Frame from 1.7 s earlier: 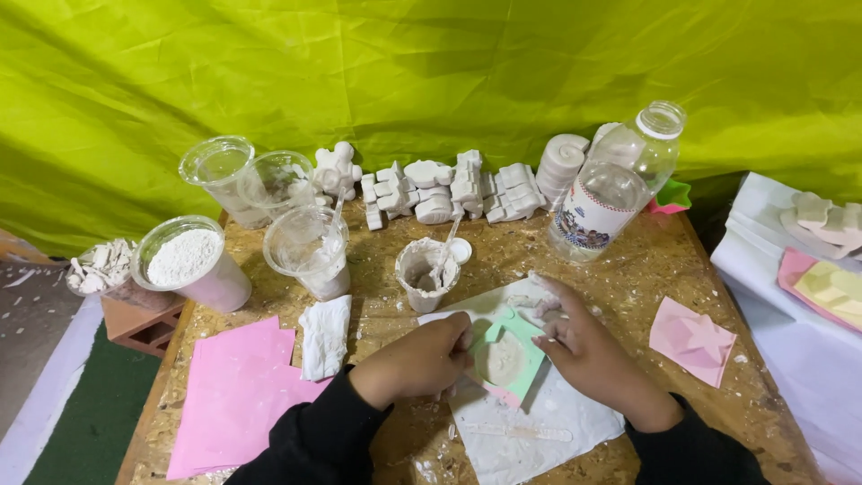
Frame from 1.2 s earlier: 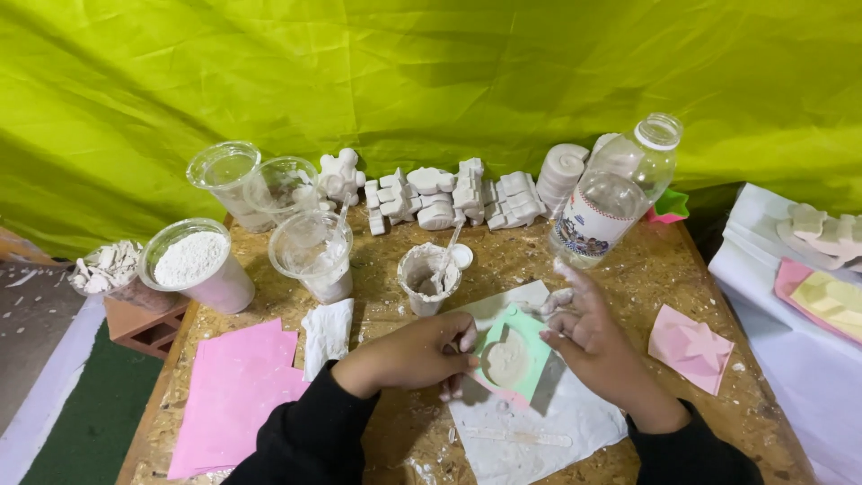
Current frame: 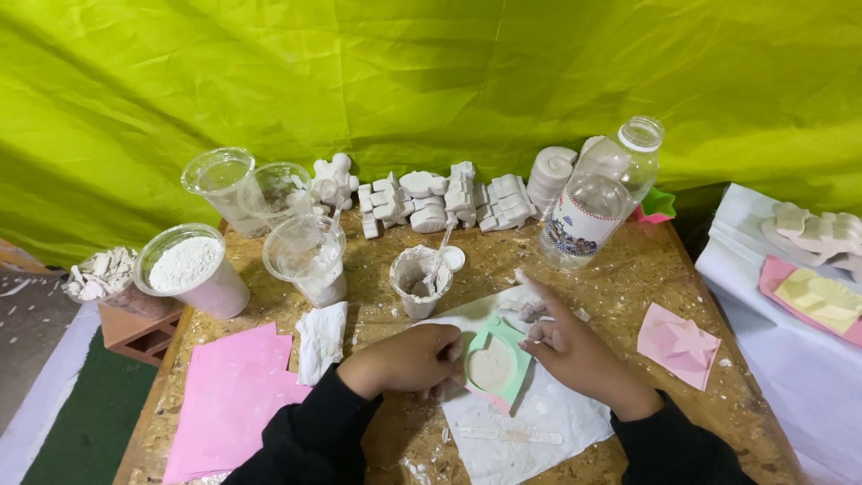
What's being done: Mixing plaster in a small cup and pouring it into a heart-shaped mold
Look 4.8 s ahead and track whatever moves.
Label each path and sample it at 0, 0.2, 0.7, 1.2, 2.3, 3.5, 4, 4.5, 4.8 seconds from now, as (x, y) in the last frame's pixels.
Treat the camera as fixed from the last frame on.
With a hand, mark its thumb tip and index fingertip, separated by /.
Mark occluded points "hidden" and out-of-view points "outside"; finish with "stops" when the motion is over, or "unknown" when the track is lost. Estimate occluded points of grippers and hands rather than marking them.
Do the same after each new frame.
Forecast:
green and pink heart mold: (494, 364) (499, 352) (496, 360) (492, 353) (492, 353) (493, 345) (492, 345) (491, 349) (492, 341)
left hand: (457, 367)/(452, 372) (464, 355)/(451, 358) (457, 360)/(453, 367) (448, 357)/(447, 362) (444, 348)/(446, 356) (437, 346)/(440, 353) (436, 338)/(441, 348) stops
right hand: (526, 338)/(529, 266) (534, 332)/(550, 257) (530, 337)/(544, 255) (532, 337)/(534, 280) (533, 340)/(526, 296) (536, 331)/(533, 284) (535, 331)/(525, 287) (529, 338)/(518, 295) (530, 330)/(524, 285)

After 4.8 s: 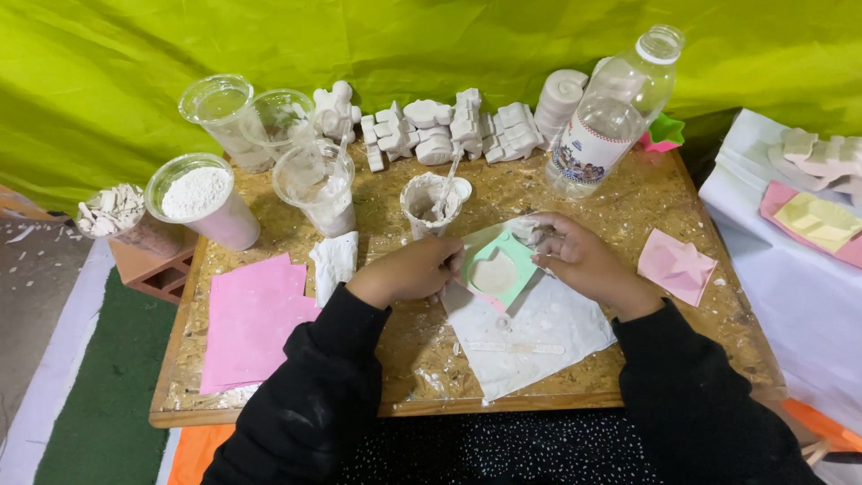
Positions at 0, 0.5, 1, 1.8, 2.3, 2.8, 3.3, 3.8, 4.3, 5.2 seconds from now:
small plaster-coated mixing cup: (431, 205) (431, 205) (431, 205) (426, 209) (430, 208) (438, 212) (451, 227) (406, 184) (421, 199) (453, 214)
plaster-coated plastic spoon: (450, 179) (450, 179) (450, 179) (447, 184) (452, 180) (465, 187) (490, 205) (414, 169) (422, 173) (485, 234)
left hand: (447, 270)/(451, 280) (449, 272)/(449, 280) (442, 278)/(443, 279) (452, 234)/(420, 155) (442, 232)/(417, 160) (443, 249)/(432, 195) (469, 253)/(459, 202) (435, 198)/(405, 162) (446, 205)/(414, 169) (475, 232)/(453, 178)
right hand: (535, 261)/(529, 218) (538, 265)/(526, 222) (540, 263)/(533, 220) (450, 260)/(438, 208) (511, 239)/(495, 206) (476, 262)/(463, 215) (539, 210)/(478, 212) (538, 194)/(532, 186) (519, 205)/(523, 190) (499, 269)/(496, 262)

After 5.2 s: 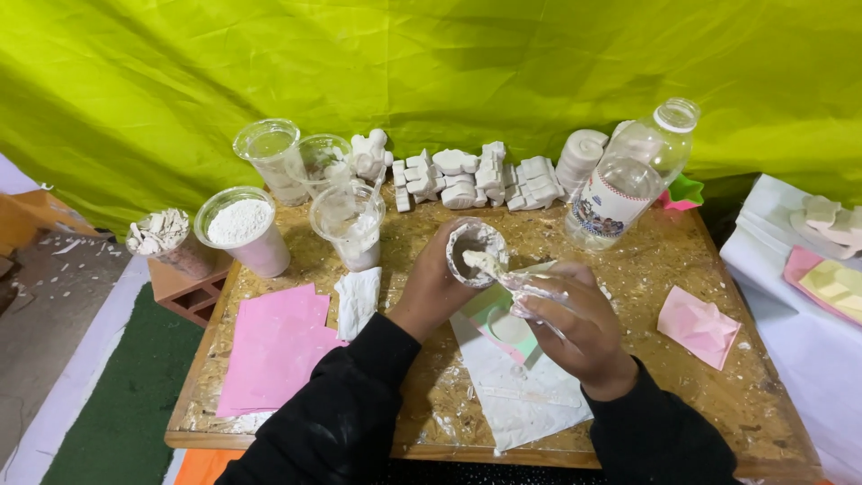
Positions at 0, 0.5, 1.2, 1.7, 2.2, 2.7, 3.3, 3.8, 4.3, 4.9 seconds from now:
small plaster-coated mixing cup: (475, 255) (475, 259) (479, 269) (477, 270) (475, 253) (468, 249) (472, 252) (440, 229) (435, 226) (443, 229)
plaster-coated plastic spoon: (508, 276) (510, 271) (499, 292) (490, 294) (515, 259) (508, 258) (517, 247) (528, 227) (512, 235) (509, 236)
left hand: (496, 273)/(478, 221) (495, 280)/(478, 227) (495, 291)/(483, 238) (492, 293)/(482, 238) (503, 285)/(477, 222) (499, 275)/(466, 212) (503, 276)/(471, 217) (477, 242)/(427, 203) (468, 232)/(405, 189) (459, 237)/(453, 204)
right hand: (519, 311)/(517, 304) (508, 287)/(503, 283) (493, 308)/(489, 315) (503, 311)/(499, 318) (544, 278)/(549, 277) (536, 278)/(538, 274) (544, 254)/(563, 247) (564, 234)/(575, 230) (538, 239)/(563, 227) (550, 237)/(545, 226)

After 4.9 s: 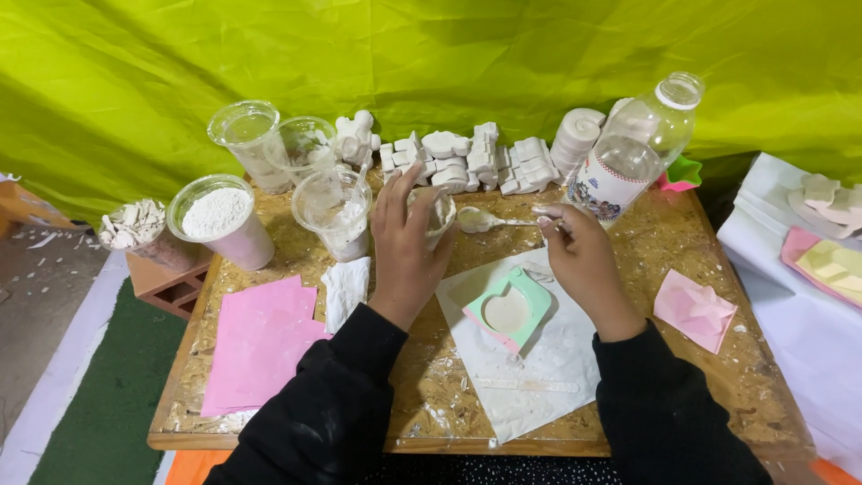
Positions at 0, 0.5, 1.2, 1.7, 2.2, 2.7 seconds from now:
left hand: (450, 224)/(443, 190) (453, 239)/(450, 190) (452, 236)/(399, 197) (431, 237)/(412, 203) (433, 234)/(388, 204) (455, 227)/(397, 187)
right hand: (545, 222)/(539, 211) (525, 251)/(520, 246) (526, 253)/(520, 248) (530, 248)/(525, 243) (523, 256)/(515, 260) (537, 272)/(530, 257)

